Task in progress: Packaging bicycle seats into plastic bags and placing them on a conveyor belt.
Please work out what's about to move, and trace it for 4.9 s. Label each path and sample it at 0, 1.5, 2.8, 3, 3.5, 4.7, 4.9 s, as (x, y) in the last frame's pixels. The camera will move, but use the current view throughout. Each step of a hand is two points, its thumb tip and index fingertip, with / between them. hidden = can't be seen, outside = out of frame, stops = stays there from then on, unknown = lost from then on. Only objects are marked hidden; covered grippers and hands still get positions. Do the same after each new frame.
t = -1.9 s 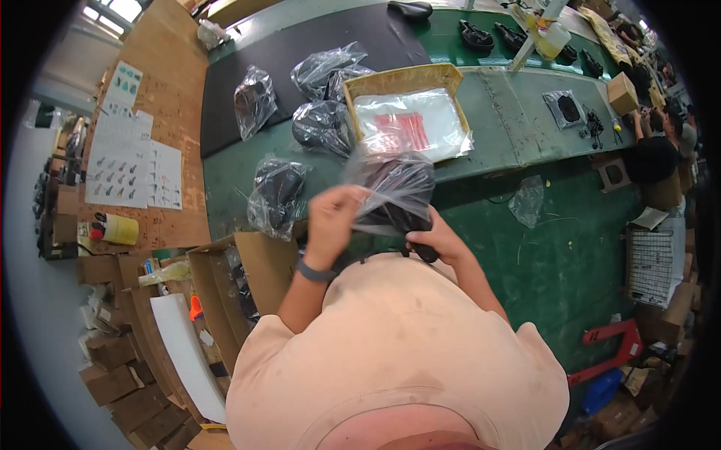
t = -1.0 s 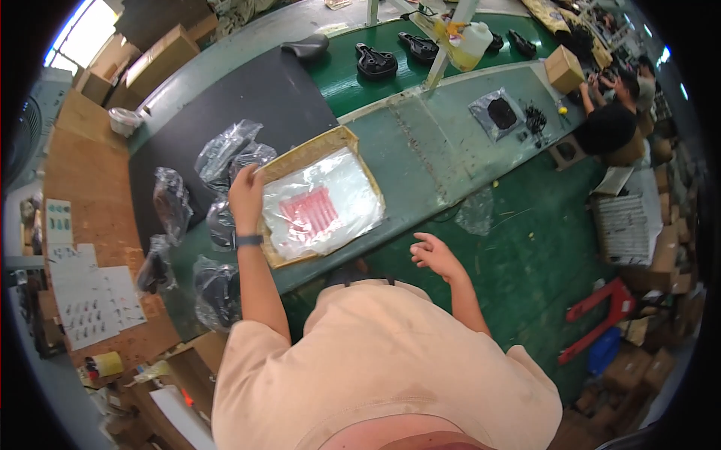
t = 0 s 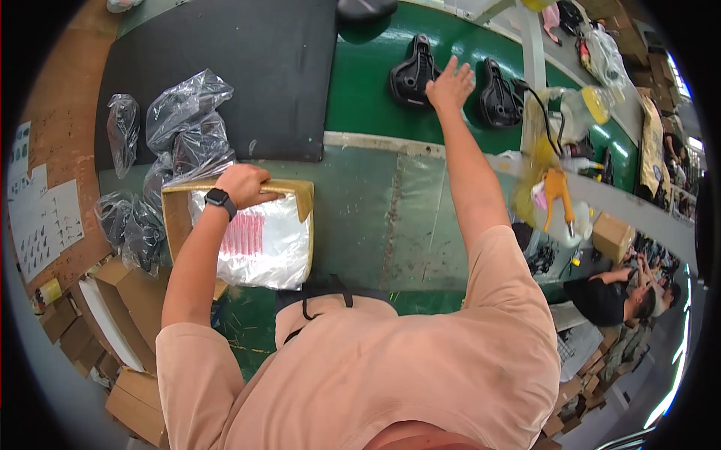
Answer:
black bicycle seat: (366, 8) (373, 0) (422, 275) (424, 268) (423, 270) (318, 230) (290, 228)
clear plastic bag: hidden hidden hidden hidden (285, 188) (268, 228) (248, 230)
left hand: (280, 195)/(262, 184) (281, 196)/(264, 181) (287, 205)/(266, 190) (302, 243)/(294, 237) (282, 244)/(284, 242) (237, 327)/(239, 325) (273, 333)/(276, 330)
right hand: (433, 77)/(463, 57) (381, 9)/(388, 14) (418, 266)/(437, 256) (426, 300)/(444, 290) (411, 287)/(398, 288) (282, 353)/(272, 327) (281, 350)/(279, 327)

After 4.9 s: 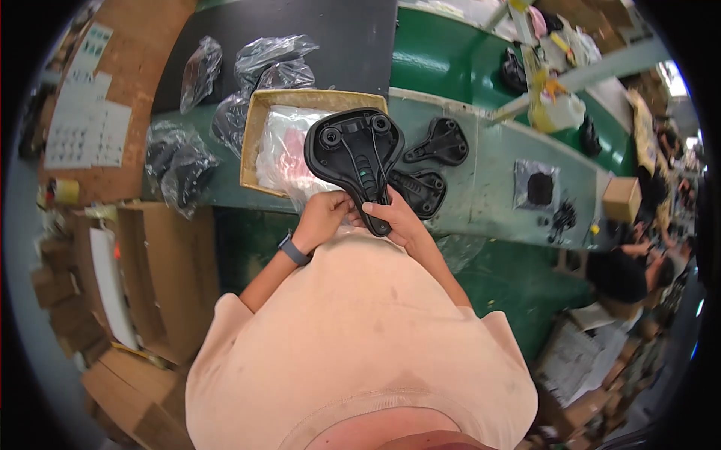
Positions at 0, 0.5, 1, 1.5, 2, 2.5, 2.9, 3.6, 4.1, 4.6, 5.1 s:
black bicycle seat: (356, 157) (385, 153) (338, 181) (194, 120) (169, 112) stops
black bicycle seat: (421, 191) (421, 191) (421, 191) (420, 186) (422, 200) (431, 235) (436, 225) (409, 165) (261, 136) (312, 103) (306, 145)
clear plastic bag: (302, 180) (315, 195) (315, 162) (193, 124) (169, 111) stops
clear plastic bag: hidden hidden hidden hidden hidden hidden hidden (311, 148) (287, 189) (276, 158) (262, 108)
left hand: (351, 206)/(353, 206) (294, 186)/(303, 184) (261, 145)/(267, 147) (115, 123)/(119, 117) (333, 149)/(333, 149) (353, 173)/(351, 174) (369, 167)/(359, 161) (302, 155)/(309, 156) (238, 172)/(240, 172) (185, 146)/(189, 144) (190, 84)/(190, 82)
right hand: (366, 206)/(364, 189) (398, 210)/(395, 195) (324, 214)/(339, 165) (393, 173)/(411, 163) (433, 180)/(429, 186) (446, 244)/(444, 245) (438, 247)/(463, 223) (380, 201)/(381, 185) (233, 174)/(234, 167) (254, 145)/(258, 139) (288, 117)/(285, 114)

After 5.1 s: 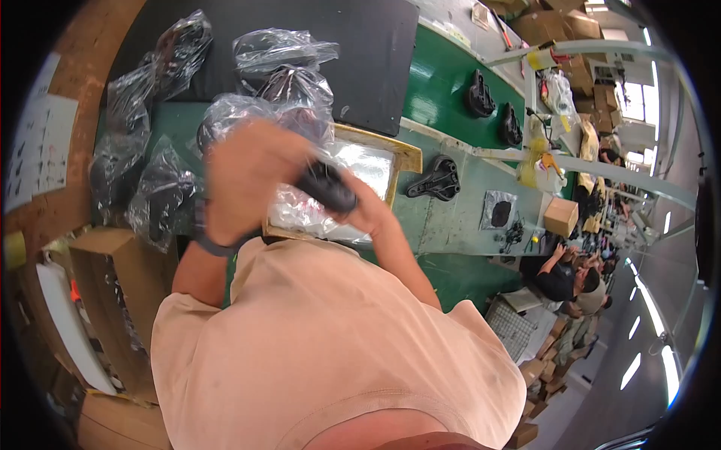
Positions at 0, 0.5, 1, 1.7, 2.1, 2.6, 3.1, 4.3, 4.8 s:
cardboard box of plastic bags: (355, 180) (355, 180) (355, 180) (355, 180) (355, 180) (355, 180) (355, 180) (355, 180) (339, 168)
black bicycle seat: (315, 174) (151, 98) (188, 144) stops
black bicycle seat: (437, 180) (441, 184) (406, 227) (409, 241) (413, 246) (387, 212) (357, 194) (162, 101) (154, 101)
black bicycle seat: (480, 97) (480, 97) (480, 97) (480, 97) (480, 97) (480, 97) (480, 97) (480, 97) (454, 76)
clear plastic bag: (282, 135) (148, 103) (187, 144) stops
clear plastic bag: hidden hidden hidden hidden (310, 175) (324, 214) (294, 232) (161, 104) (154, 101)
left hand: (271, 144)/(275, 143) (141, 97)/(145, 93) (368, 202)/(364, 199) (367, 195)/(361, 191) (356, 189)/(351, 188) (363, 243)/(366, 238) (224, 251)/(238, 252) (190, 120)/(192, 115) (282, 126)/(275, 120)
right hand: (345, 173)/(332, 162) (426, 182)/(429, 190) (406, 235)/(418, 236) (414, 253)/(410, 247) (421, 258)/(416, 251) (398, 260)/(386, 238) (363, 250)/(346, 232) (429, 101)/(431, 93) (465, 76)/(457, 79)

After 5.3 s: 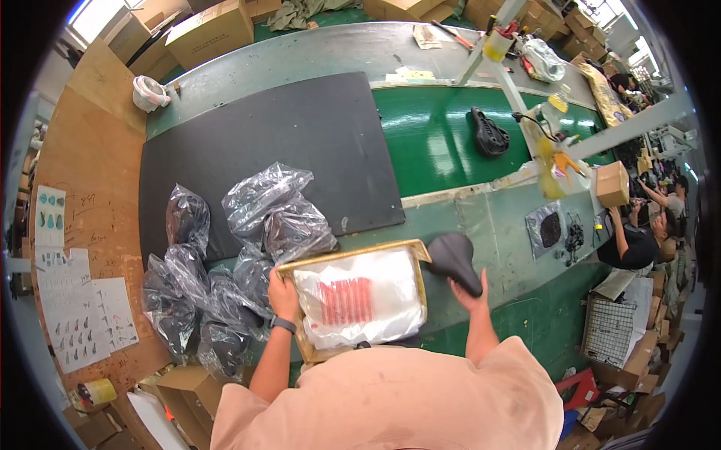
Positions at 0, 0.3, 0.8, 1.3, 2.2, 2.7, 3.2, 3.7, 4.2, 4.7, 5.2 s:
black bicycle seat: (454, 260) (452, 303) (453, 295) (474, 300) (452, 288) (356, 286) (355, 271) (335, 294) (239, 263) (259, 277) (259, 277)
clear plastic bag: hidden hidden hidden (338, 281) (341, 271) (353, 300) (328, 301) (317, 305) (243, 281) (260, 278) (260, 278)
clear plastic bag: hidden hidden hidden hidden hidden hidden hidden hidden hidden (308, 346) (382, 312)
left hand: (287, 274)/(280, 266) (318, 276)/(305, 262) (404, 292)/(396, 291) (410, 290)/(406, 290) (383, 306)/(383, 304) (359, 350)/(364, 348) (244, 379)/(248, 378) (248, 348)/(257, 344) (255, 425)/(248, 419) (314, 389)/(311, 381) (427, 325)/(427, 316)
right hand: (487, 267)/(462, 266) (443, 327)/(459, 312) (462, 328)/(480, 302) (485, 317)/(478, 320) (451, 337)/(448, 325) (365, 346)/(361, 335) (354, 363)/(347, 346) (340, 368)/(335, 332) (248, 338)/(245, 324) (333, 334)/(327, 321) (443, 313)/(422, 305)

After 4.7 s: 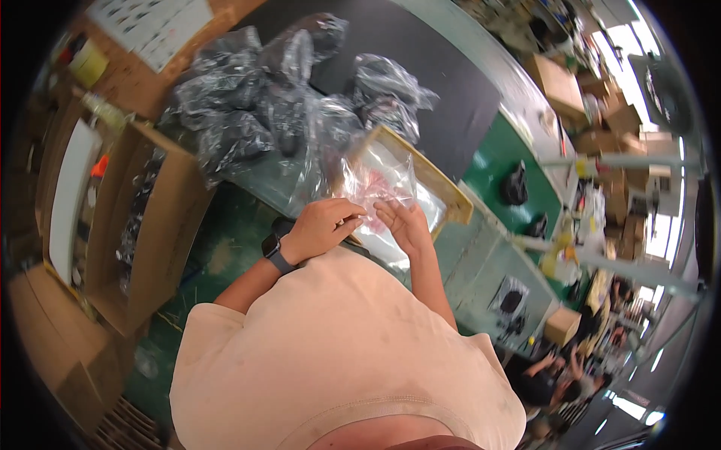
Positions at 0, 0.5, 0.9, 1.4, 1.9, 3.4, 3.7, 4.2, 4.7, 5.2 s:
black bicycle seat: (514, 186) (514, 186) (514, 186) (504, 181) (444, 272) (344, 206) (339, 183) (264, 141) (287, 110) (287, 110)
clear plastic bag: (377, 186) (377, 200) (354, 200) (343, 197) (347, 188) (348, 250) (293, 214) (260, 147) (287, 110) (287, 110)
left hand: (358, 221)/(362, 212) (450, 254)/(452, 249) (421, 238)/(411, 239) (426, 241)/(419, 243) (423, 233)/(421, 231) (322, 266)/(328, 257) (187, 224)/(194, 220) (227, 257)/(228, 246) (289, 240)/(291, 222) (419, 219)/(437, 204)
right hand: (397, 197)/(392, 186) (457, 259)/(440, 245) (504, 207)/(502, 204) (517, 194)/(509, 189) (442, 291)/(454, 285) (337, 276)/(326, 257) (308, 268)/(298, 243) (252, 173)/(249, 169) (341, 190)/(340, 184) (433, 321)/(434, 317)

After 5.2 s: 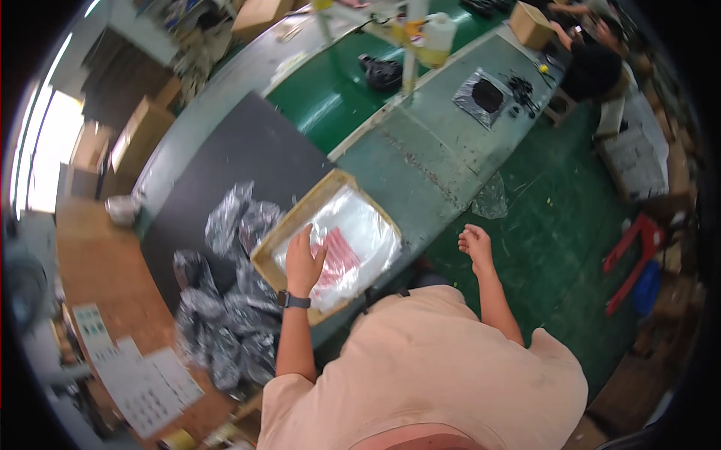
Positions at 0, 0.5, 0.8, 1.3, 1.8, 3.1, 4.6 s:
cardboard box of plastic bags: (329, 245) (326, 254) (329, 252) (326, 250) (326, 248) (330, 229) (330, 229)
black bicycle seat: (382, 73) (382, 73) (382, 73) (366, 78) (349, 98) (337, 104) (336, 115)
left hand: (327, 251)/(315, 229) (327, 190)/(324, 187) (329, 190)/(327, 186) (331, 189)/(329, 187) (336, 185)/(335, 180) (286, 136)/(269, 136) (286, 139)/(270, 138)
right hand: (466, 228)/(464, 223) (410, 164)/(410, 158) (371, 99)/(374, 85) (364, 88)/(367, 71) (343, 107)/(342, 90) (332, 104)/(333, 92) (278, 49)/(281, 34)

